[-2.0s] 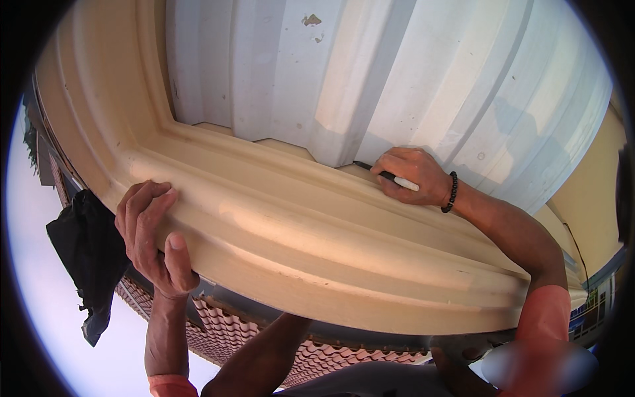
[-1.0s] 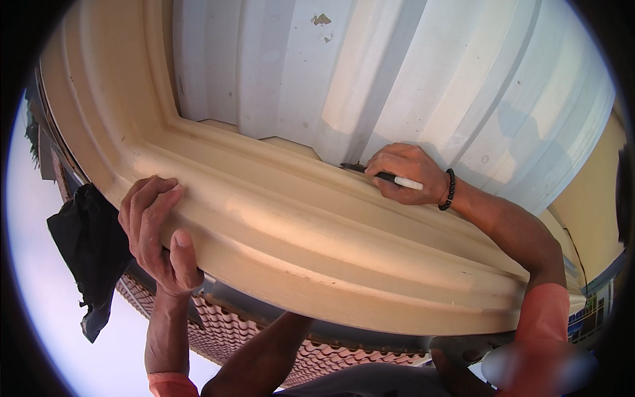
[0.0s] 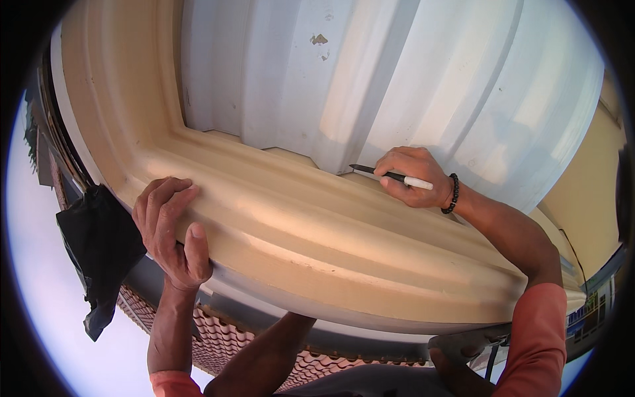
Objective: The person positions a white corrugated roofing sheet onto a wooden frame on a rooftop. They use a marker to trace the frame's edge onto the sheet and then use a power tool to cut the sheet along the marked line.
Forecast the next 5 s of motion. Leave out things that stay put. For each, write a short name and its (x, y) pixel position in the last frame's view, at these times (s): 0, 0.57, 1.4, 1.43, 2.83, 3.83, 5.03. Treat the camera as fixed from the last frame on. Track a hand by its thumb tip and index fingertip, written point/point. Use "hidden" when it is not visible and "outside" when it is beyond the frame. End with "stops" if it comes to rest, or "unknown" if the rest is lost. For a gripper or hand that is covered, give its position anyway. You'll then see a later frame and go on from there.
black and white marker pen: (392, 176) hidden hidden hidden (502, 357) (533, 350) (484, 324)
left hand: (202, 225)/(191, 192) (200, 199)/(198, 178) (378, 202)/(369, 175) (379, 203)/(369, 176) (377, 195)/(356, 172) (377, 204)/(361, 182) (379, 212)/(363, 192)

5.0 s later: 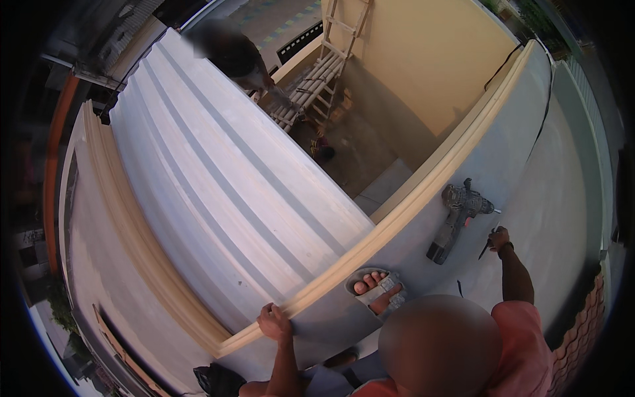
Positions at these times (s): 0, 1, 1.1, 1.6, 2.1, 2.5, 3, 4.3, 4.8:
grey cordless drill: (457, 213) (457, 213) (457, 213) (458, 210) (512, 243) (490, 274) (473, 277) (467, 285) (467, 285)
right hand: (489, 236)/(490, 233) (504, 213)/(508, 215) (498, 207)/(497, 215) (442, 228)/(449, 221) (502, 249)/(502, 247) (478, 278)/(480, 279) (461, 280)/(462, 281) (377, 148)/(380, 158) (321, 88)/(327, 92)

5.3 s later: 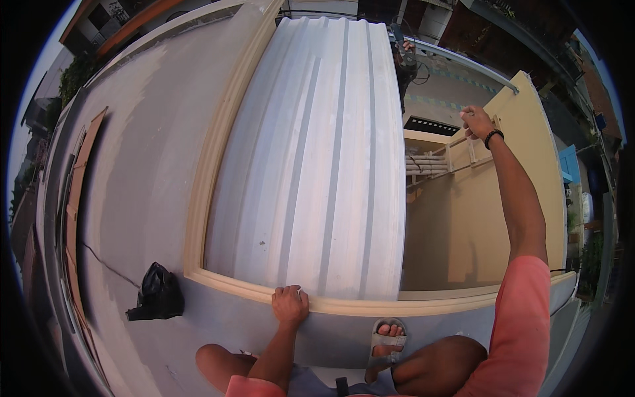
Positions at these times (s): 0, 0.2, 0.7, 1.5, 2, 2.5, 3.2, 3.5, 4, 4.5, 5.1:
blue corded angle grinder: (399, 40) (399, 40) (399, 40) (399, 40) (399, 40) (399, 40) (399, 40) (399, 40) (368, 49) (369, 56) (353, 51)
left hand: (301, 293)/(299, 289) (307, 292)/(301, 287) (236, 347)/(237, 331) (103, 332)/(111, 334) (69, 110)/(74, 114) outside outside outside (270, 5)/(278, 5) stops
right hand: (461, 113)/(462, 113) (456, 104)/(457, 102) (581, 282)/(579, 275) unknown

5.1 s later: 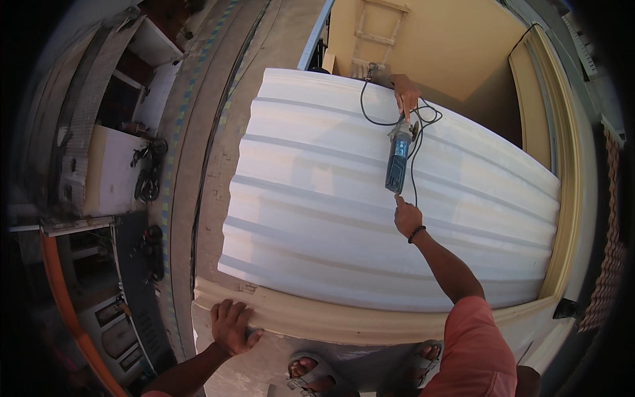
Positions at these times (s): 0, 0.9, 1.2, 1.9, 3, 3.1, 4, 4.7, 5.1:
blue corded angle grinder: (399, 156) (392, 167) (398, 175) (468, 285) hidden hidden hidden hidden hidden
flat metal grinder wrench: hidden (378, 138) (378, 138) (378, 138) (419, 97) (492, 103) hidden hidden hidden
left hand: (262, 332)/(249, 313) (261, 334)/(248, 313) (259, 332)/(246, 312) (334, 216)/(339, 228) unknown
right hand: (398, 209)/(397, 197) (379, 176)/(405, 164) (387, 180)/(408, 170) (451, 314)/(459, 258) unknown

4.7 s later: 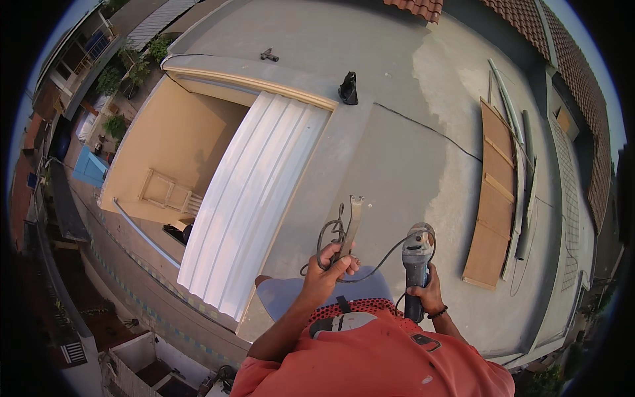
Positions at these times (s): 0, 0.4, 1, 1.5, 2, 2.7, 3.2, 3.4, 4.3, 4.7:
blue corded angle grinder: (417, 270) (461, 236) (465, 145) (454, 82) (422, 45) outside outside outside (288, 38) (289, 41)
flat metal grinder wrench: (350, 228) (388, 189) (389, 84) (384, 54) (362, 34) (315, 16) (289, 28) (282, 29) (270, 50) (270, 50)
left hand: (348, 258)/(353, 247) (409, 200)/(413, 190) (413, 74)/(410, 71) (405, 40)/(401, 38) (371, 21)/(368, 21) (321, 6)/(317, 9) (294, 22)/(293, 27) (286, 26)/(285, 29) (298, 55)/(293, 61) (345, 58)/(346, 64)
right hand: (409, 291)/(421, 263) (456, 251)/(463, 233) (462, 152)/(468, 150) (456, 86)/(457, 86) (426, 46)/(425, 46) outside/(365, 0) outside outside/(316, 0) (292, 39)/(287, 36) (292, 43)/(287, 39)

